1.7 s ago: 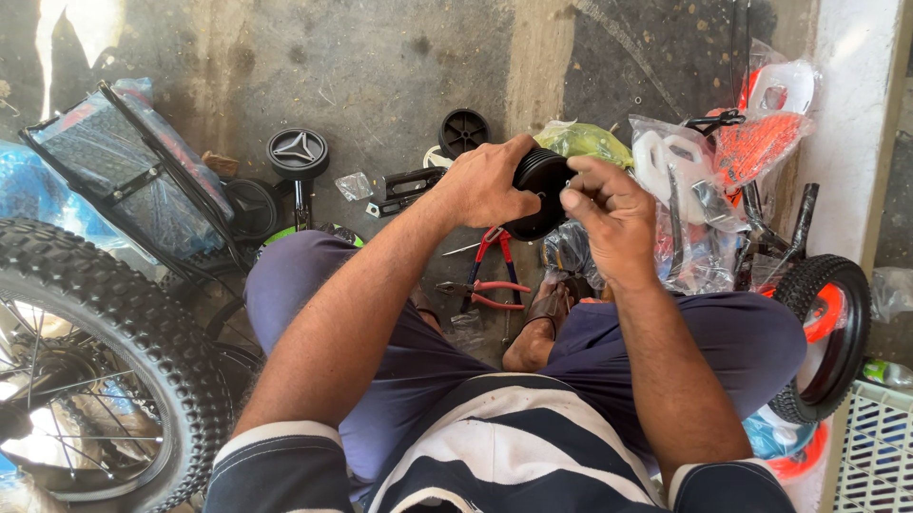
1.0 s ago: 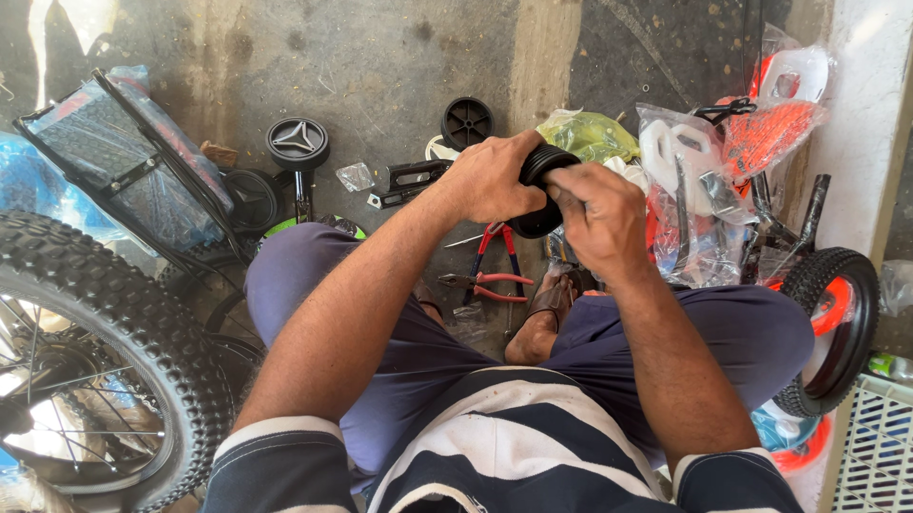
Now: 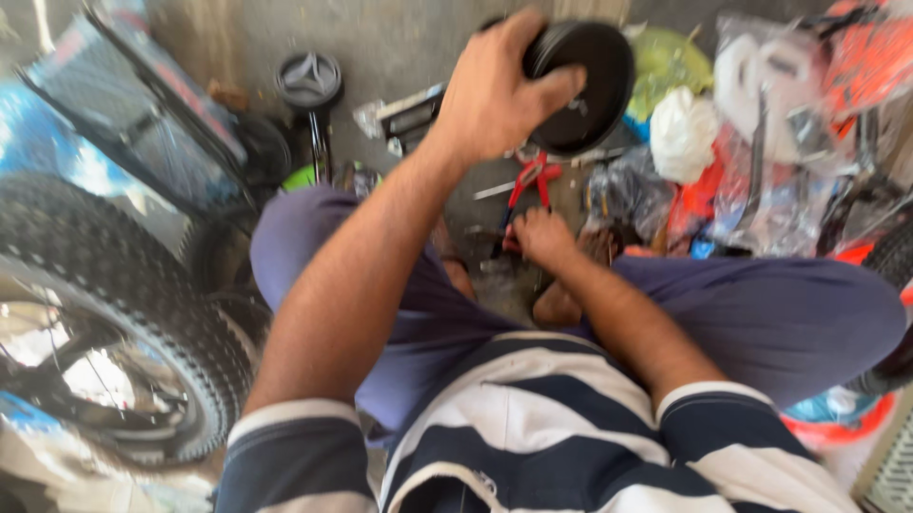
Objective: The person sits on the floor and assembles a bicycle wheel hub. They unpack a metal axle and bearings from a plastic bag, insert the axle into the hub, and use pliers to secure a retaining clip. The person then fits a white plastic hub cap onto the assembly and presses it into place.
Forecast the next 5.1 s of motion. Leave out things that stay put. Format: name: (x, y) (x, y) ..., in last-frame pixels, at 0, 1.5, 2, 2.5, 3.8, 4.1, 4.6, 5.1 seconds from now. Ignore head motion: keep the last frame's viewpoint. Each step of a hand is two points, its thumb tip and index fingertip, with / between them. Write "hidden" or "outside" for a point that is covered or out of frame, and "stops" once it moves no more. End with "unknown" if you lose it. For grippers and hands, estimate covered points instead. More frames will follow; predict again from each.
black training wheel with bracket: (578, 86) (606, 74) (598, 88) (581, 86) (598, 79) (599, 77) (598, 83) (595, 64)
pink-handled pliers: (508, 242) (606, 213) (612, 187) (637, 173) (614, 155) (609, 153) (610, 156) (624, 155)
left hand: (574, 77)/(543, 56) (597, 95)/(588, 58) (588, 106)/(580, 76) (580, 95)/(557, 69) (577, 114)/(585, 50) (577, 113)/(589, 44) (576, 118)/(585, 55) (580, 107)/(576, 40)
right hand: (507, 246)/(523, 229) (631, 224)/(581, 220) (594, 236)/(595, 208) (631, 226)/(658, 192) (602, 229)/(612, 165) (595, 229)/(608, 167) (599, 229)/(605, 185) (611, 216)/(622, 176)

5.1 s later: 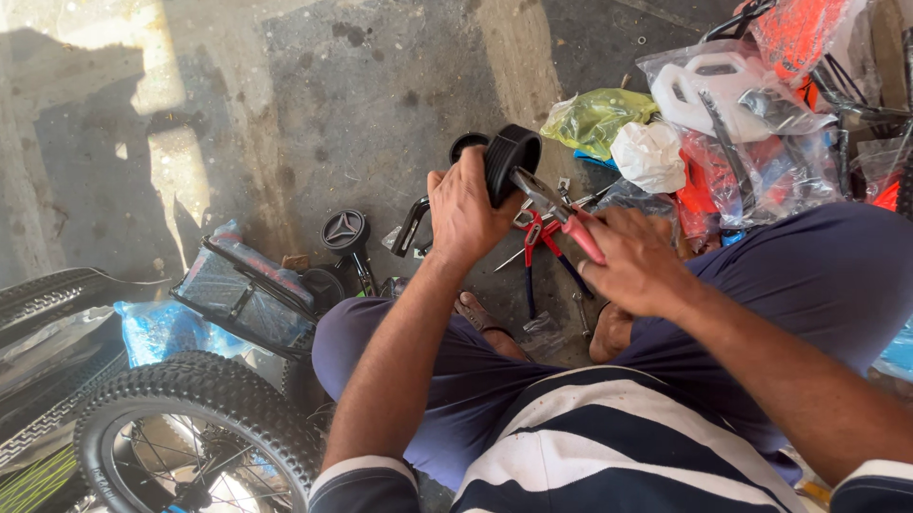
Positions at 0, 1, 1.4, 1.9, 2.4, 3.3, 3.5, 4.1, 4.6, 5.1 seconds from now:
black training wheel with bracket: (512, 164) (526, 184) (476, 147) (417, 138) (445, 144) (523, 180) (525, 189) (526, 200) (533, 200) (525, 205)
pink-handled pliers: (565, 218) (571, 255) (565, 264) (509, 316) stops
white plastic hub cap: hidden hidden hidden hidden hidden (516, 190) (518, 199) (544, 211) (533, 216) (520, 214)
metal retaining pin: hidden hidden hidden (415, 141) (445, 145) hidden hidden (527, 201) hidden hidden
left hand: (518, 196)/(489, 156) (521, 222)/(508, 177) (497, 163)/(446, 145) (368, 136)/(396, 145) (384, 130)/(431, 140) (460, 146)/(508, 135) (480, 155)/(509, 174) (476, 154)/(505, 147) (489, 157)/(523, 164) (477, 155)/(514, 142)
right hand: (585, 268)/(581, 232) (591, 272)/(577, 282) (595, 292)/(582, 285) (484, 252)/(478, 230) (506, 228)/(500, 208) (526, 193)/(531, 166) (524, 222)/(517, 174) (560, 208)/(538, 176) (524, 230)/(525, 192) (508, 230)/(502, 206)

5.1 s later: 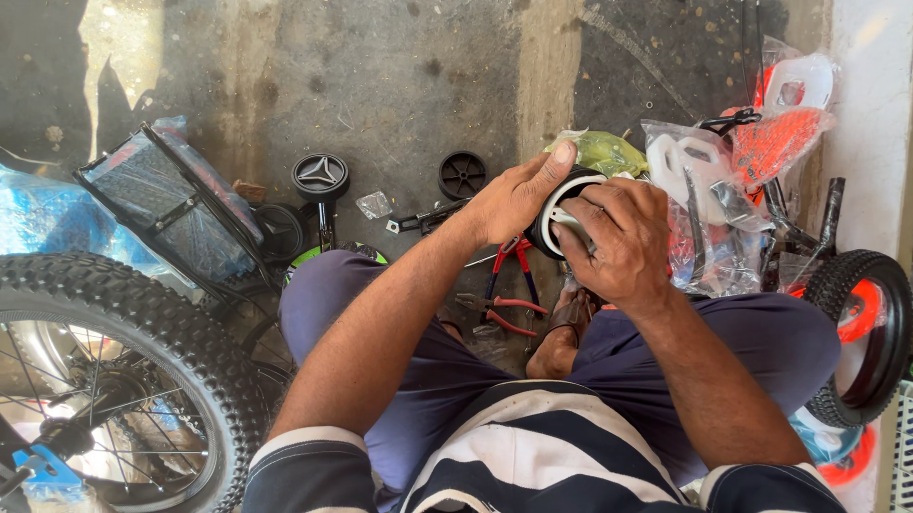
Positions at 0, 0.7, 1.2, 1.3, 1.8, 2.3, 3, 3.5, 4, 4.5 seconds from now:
black training wheel with bracket: (568, 211) (591, 223) (557, 318) (554, 334) (536, 376) (533, 375) (534, 382) (538, 352) (525, 369) (524, 375)
white plastic hub cap: (576, 217) (598, 234) (554, 322) (552, 336) (531, 375) (534, 380) (538, 365) (541, 353) (526, 373) (524, 381)
left hand: (563, 149)/(561, 151) (572, 256)/(576, 199) (537, 323)/(528, 273) (532, 337)/(529, 290) (538, 405)/(517, 336) (537, 383)/(519, 336) (547, 407)/(522, 349) (521, 370)/(513, 341) (529, 372)/(508, 338) (518, 371)/(512, 346)
right hand: (556, 228)/(565, 204) (582, 246)/(624, 175) (573, 313)/(573, 286) (558, 331)/(566, 294) (524, 367)/(533, 330) (533, 366)/(539, 335) (536, 378)/(533, 343) (555, 359)/(550, 310) (538, 368)/(541, 336) (529, 371)/(530, 358)

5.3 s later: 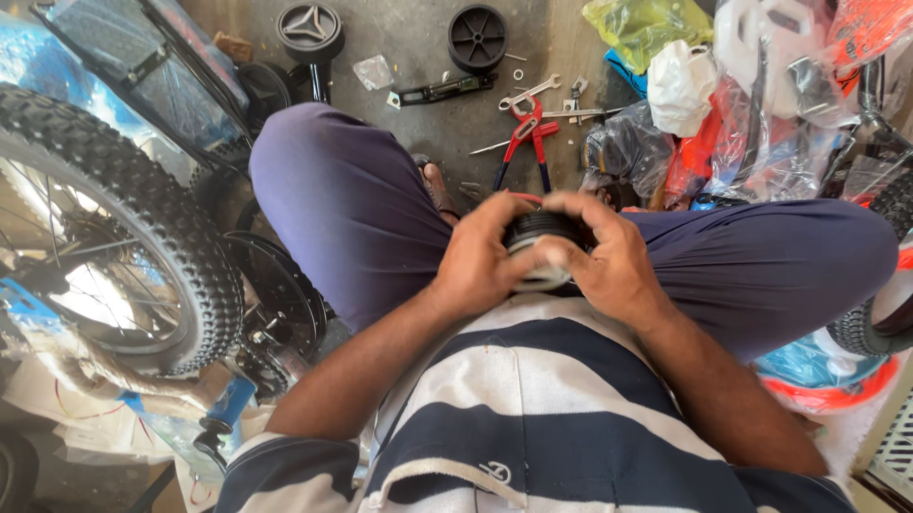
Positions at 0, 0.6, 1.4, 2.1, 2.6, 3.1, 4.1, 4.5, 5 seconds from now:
black training wheel with bracket: (544, 245) (521, 218) (508, 175) (305, 136) (350, 82) stops
black training wheel: (476, 38) (476, 38) (476, 38) (476, 38) (492, 27) outside outside outside outside
white plastic hub cap: (539, 266) (524, 234) (516, 188) hidden hidden hidden hidden hidden hidden
black metal bracket with axle: (442, 90) (442, 90) (442, 90) (442, 90) (442, 90) (442, 90) (562, 87) (604, 31) (575, 78)
left hand: (558, 257)/(533, 215) (524, 224)/(503, 205) (506, 177)/(486, 153) (329, 166)/(315, 147) (288, 109)/(302, 109) outside outside outside (603, 5)/outside
right hand: (543, 248)/(552, 207) (555, 227)/(554, 181) (567, 210)/(580, 149) (519, 169)/(520, 145) (488, 68)/(493, 59) outside (573, 38)/(562, 43) (592, 54)/(618, 3) (573, 53)/(572, 44)

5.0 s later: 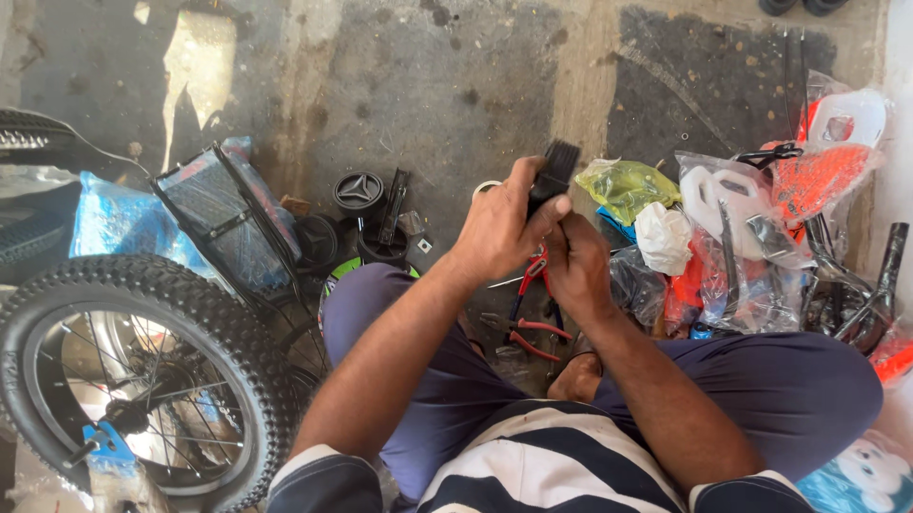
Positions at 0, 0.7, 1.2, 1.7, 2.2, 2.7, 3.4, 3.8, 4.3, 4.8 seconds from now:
black training wheel: (551, 180) (488, 132) (498, 164) (499, 184) (515, 185) (512, 183) (493, 176) (502, 187) (529, 187) (535, 209)
black metal bracket with axle: (553, 239) (458, 218) (384, 201) (386, 225) (392, 209) (386, 212) (374, 208) (375, 231) (401, 209) (402, 214)
small metal washer: (509, 215) (509, 215) (510, 206) (513, 194) (516, 175) (510, 183) (491, 174) (500, 184) (527, 186) (536, 205)
metal retaining pin: hidden hidden hidden hidden hidden hidden hidden hidden (604, 205) (544, 210)
left hand: (571, 200)/(542, 159) (463, 128)/(462, 118) (471, 143)/(469, 124) (479, 172)/(473, 148) (500, 168)/(491, 144) (498, 177)/(491, 139) (473, 150)/(471, 142) (481, 175)/(478, 150) (516, 171)/(515, 145) (525, 190)/(529, 168)
right hand: (551, 221)/(549, 212) (536, 206)/(539, 201) (503, 215)/(506, 206) (508, 213)/(506, 202) (522, 178)/(524, 167) (578, 168)/(583, 160) (494, 232)/(492, 220) (521, 223)/(518, 214) (614, 203)/(620, 190) (556, 217)/(556, 207)

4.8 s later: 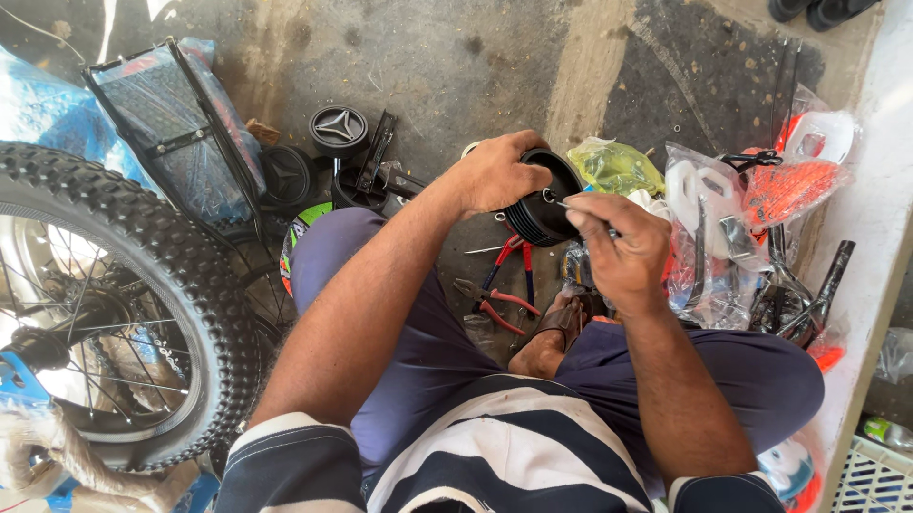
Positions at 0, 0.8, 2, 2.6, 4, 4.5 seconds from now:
black training wheel: (544, 198) (541, 207) (526, 161) (528, 147) (533, 169) (532, 165)
pink-handled pliers: (494, 302) (494, 302) (530, 275) (572, 227) (588, 253) (584, 236)
black metal bracket with axle: (404, 185) (406, 178) (395, 153) (413, 147) (408, 157) (409, 165)
left hand: (539, 178)/(542, 153) (543, 185)/(547, 163) (517, 178)/(527, 114) (509, 184)/(544, 125) (524, 184)/(534, 116) (527, 212)/(531, 119)
right hand: (572, 212)/(575, 202) (553, 213)/(566, 193) (515, 302)/(521, 296) (561, 256)/(571, 247) (575, 290)/(562, 242) (576, 295)/(581, 229)

